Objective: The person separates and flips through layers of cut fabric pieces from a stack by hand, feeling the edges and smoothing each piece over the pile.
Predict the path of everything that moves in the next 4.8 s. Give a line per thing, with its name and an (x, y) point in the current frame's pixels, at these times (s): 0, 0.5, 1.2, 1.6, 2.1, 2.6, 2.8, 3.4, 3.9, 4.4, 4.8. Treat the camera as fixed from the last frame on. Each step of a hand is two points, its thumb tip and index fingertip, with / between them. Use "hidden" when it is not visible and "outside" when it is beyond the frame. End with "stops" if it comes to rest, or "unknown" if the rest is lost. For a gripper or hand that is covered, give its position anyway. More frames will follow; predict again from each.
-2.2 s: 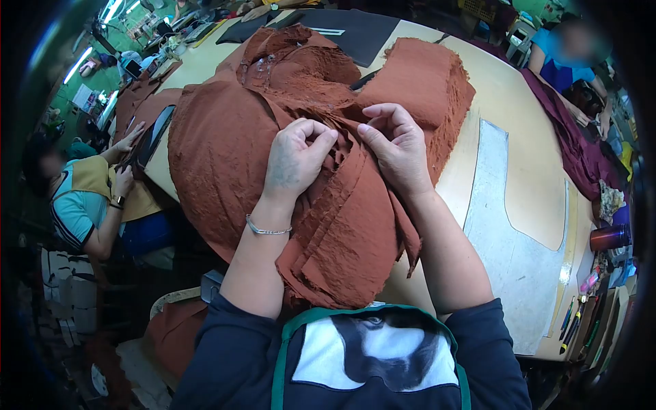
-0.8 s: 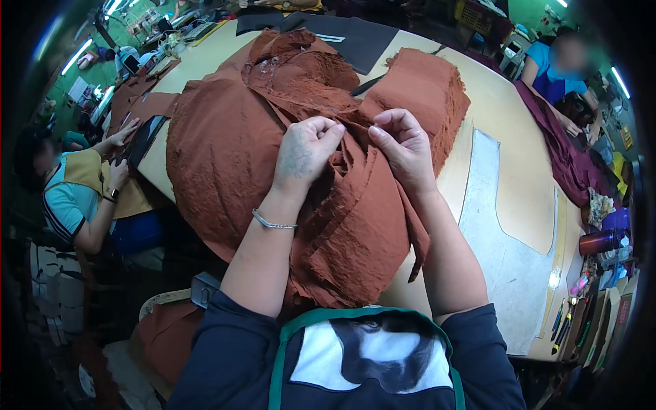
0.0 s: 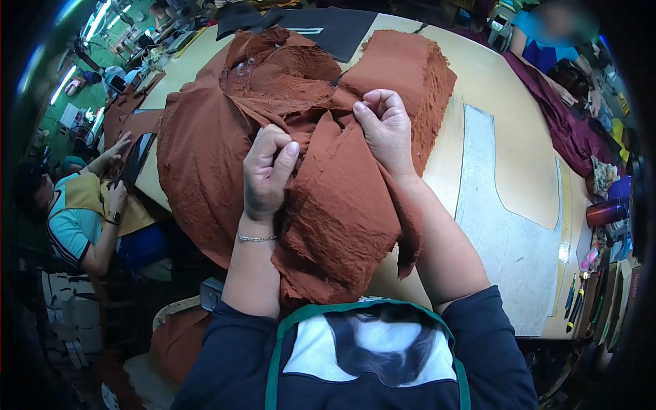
stack of rust-brown cut fabric pieces: (305, 184) (304, 189) (299, 185) (301, 186) (302, 187) (298, 190) (305, 188) (294, 192) (301, 188) (302, 190) (293, 186)
left hand: (295, 145)/(291, 155) (326, 125)/(312, 142) (303, 127)/(307, 122) (326, 140)/(325, 130) (318, 142)/(315, 139) (287, 133)/(292, 118) (322, 147)/(330, 121) (279, 145)/(293, 155) (317, 134)/(314, 117) (319, 135)/(317, 126) (278, 148)/(270, 139)
right hand: (355, 103)/(364, 97) (351, 109)/(359, 102) (341, 118)/(351, 105) (344, 120)/(353, 106) (356, 102)/(365, 96) (356, 100)/(364, 96) (353, 100)/(360, 94) (359, 101)/(367, 95) (349, 106)/(360, 86) (341, 112)/(351, 91) (364, 92)/(380, 88)

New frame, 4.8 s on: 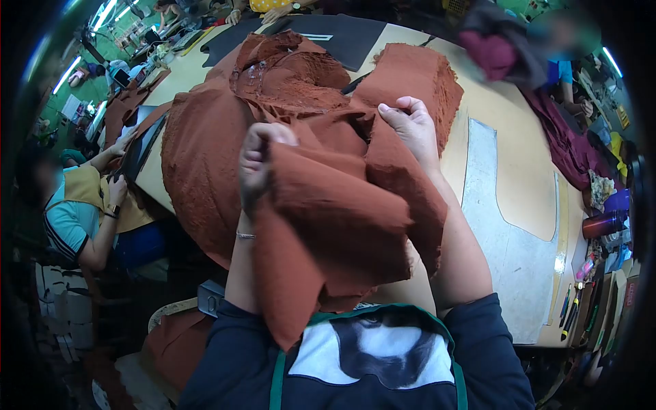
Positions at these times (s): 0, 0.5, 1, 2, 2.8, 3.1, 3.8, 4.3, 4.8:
stack of rust-brown cut fabric pieces: (308, 193) (287, 197) (288, 190) (289, 190) (324, 170) (297, 155) (286, 138) (261, 130) (233, 142)
left hand: (297, 154)/(289, 144) (302, 138)/(298, 116) (331, 150)/(327, 130) (337, 154)/(338, 148) (341, 19)/(329, 15) (337, 231)/(336, 179) (223, 46)/(225, 58) (222, 112)/(191, 79) (296, 132)/(271, 104)
right hand: (380, 104)/(394, 100) (378, 102)/(391, 100) (338, 126)/(354, 105) (349, 195)/(359, 156) (363, 139)/(356, 118) (405, 39)/(408, 28) (291, 118)/(317, 106) (275, 94)/(280, 56) (296, 83)/(287, 64)

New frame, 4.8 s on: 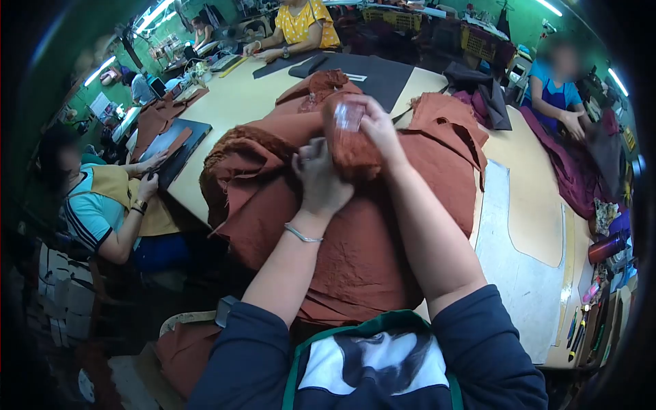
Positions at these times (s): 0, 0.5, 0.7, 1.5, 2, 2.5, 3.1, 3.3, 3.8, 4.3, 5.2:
stack of rust-brown cut fabric pieces: (292, 164) (314, 191) (313, 190) (345, 177) (360, 185) (366, 190) (360, 190) (360, 190) (364, 190) stops
left hand: (346, 162)/(329, 136) (320, 148)/(297, 115) (308, 131)/(295, 105) (355, 116)/(343, 104) (395, 157)/(371, 116) (385, 162)/(373, 116) (382, 162)/(370, 114) (382, 162)/(373, 119) (378, 159)/(370, 116) (371, 154)/(367, 114) (376, 157)/(369, 121)
right hand: (353, 121)/(346, 103) (338, 149)/(340, 137) (337, 151)/(338, 141) (383, 156)/(385, 145) (400, 165)/(403, 162) (401, 150)/(399, 155) (394, 158)/(399, 159) (395, 155)/(398, 156) (401, 161)/(403, 161) (410, 155)/(420, 156) (406, 148)/(411, 155)

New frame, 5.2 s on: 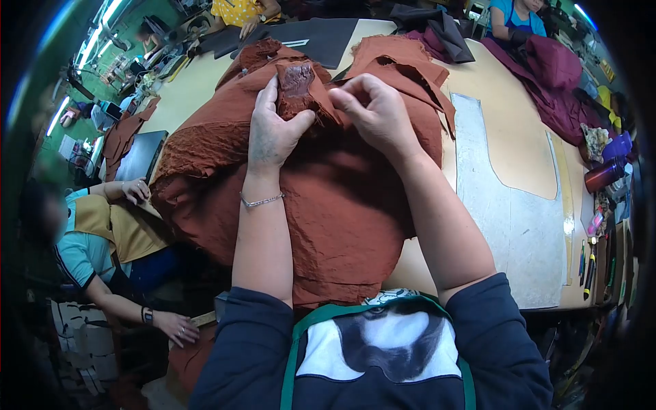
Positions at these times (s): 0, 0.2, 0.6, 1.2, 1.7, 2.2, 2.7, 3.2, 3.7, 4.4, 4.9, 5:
stack of rust-brown cut fabric pieces: (305, 152) (303, 152) (299, 157) (289, 161) (292, 158) (263, 138) (293, 149) (300, 152) (281, 144) (307, 151) (304, 157) (304, 156)
left hand: (306, 112)/(290, 77) (310, 118)/(290, 77) (310, 117)/(288, 77) (257, 136)/(257, 92) (292, 109)/(282, 93) (174, 118)/(187, 89) (293, 93)/(290, 84) (308, 94)/(298, 85) (216, 106)/(233, 83) (301, 109)/(314, 86) (314, 107)/(306, 104) (310, 105)/(305, 108)
right hand: (332, 93)/(344, 99) (310, 111)/(322, 106) (321, 101)/(322, 105) (282, 132)/(292, 128) (315, 109)/(317, 108) (364, 91)/(371, 91) (309, 93)/(339, 88) (321, 99)/(322, 102) (378, 86)/(388, 93) (365, 94)/(373, 91) (311, 139)/(321, 124) (316, 118)/(327, 112)

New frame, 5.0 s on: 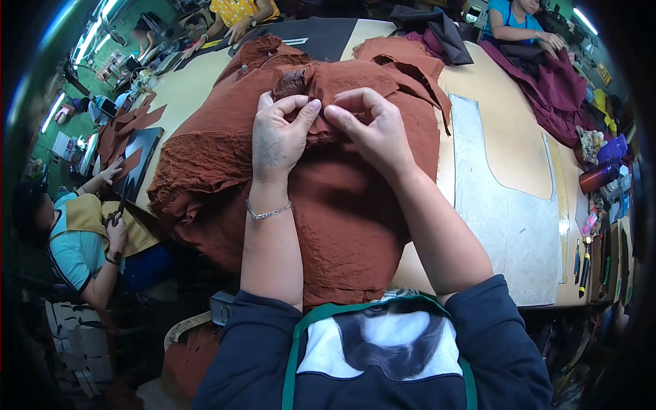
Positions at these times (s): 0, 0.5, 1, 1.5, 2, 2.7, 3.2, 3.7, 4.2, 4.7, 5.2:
stack of rust-brown cut fabric pieces: (310, 154) (302, 149) (302, 152) (300, 153) (310, 150) (302, 152) (315, 155) (288, 141) (307, 161) (317, 167) (311, 145)
left hand: (317, 102)/(311, 105) (277, 101)/(279, 101) (312, 107)/(303, 109) (294, 109)/(297, 84) (307, 104)/(274, 67) (294, 106)/(264, 70) (343, 107)/(291, 96) (208, 121)/(222, 104) (263, 111)/(269, 100) (274, 119)/(271, 104) (253, 133)/(233, 111)
right hand: (324, 115)/(334, 110) (368, 96)/(377, 95) (370, 69)/(384, 86) (398, 66)/(407, 65) (321, 108)/(322, 114) (364, 93)/(373, 95) (359, 106)/(369, 108) (371, 91)/(381, 95) (294, 120)/(307, 118) (315, 121)/(314, 115) (366, 80)/(368, 77)

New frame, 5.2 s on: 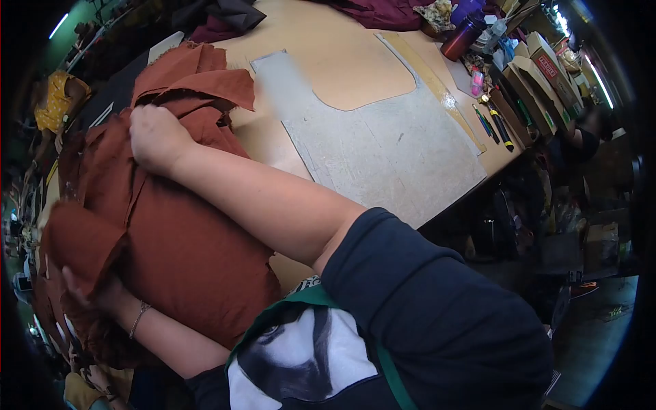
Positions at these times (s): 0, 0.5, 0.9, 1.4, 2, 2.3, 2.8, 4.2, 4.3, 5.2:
stack of rust-brown cut fabric pieces: (133, 225) (116, 262) (116, 262) (111, 261) (116, 265) (116, 260) (119, 283) (118, 281) (118, 278) (115, 287)
left hand: (94, 251)/(70, 247) (74, 245)/(85, 235) (81, 245)/(86, 229) (70, 281)/(63, 249) (90, 239)/(91, 229) (72, 268)/(67, 241) (79, 273)/(73, 249) (93, 258)/(87, 236) (94, 250)/(91, 237) (85, 276)/(70, 251)
right hand: (135, 130)/(137, 124) (99, 226)/(111, 220) (111, 194)/(118, 191) (93, 166)/(113, 148) (106, 224)/(106, 215) (111, 171)/(111, 170) (86, 266)/(97, 226) (108, 243)/(112, 235) (110, 230)/(109, 230) (98, 269)/(107, 242)

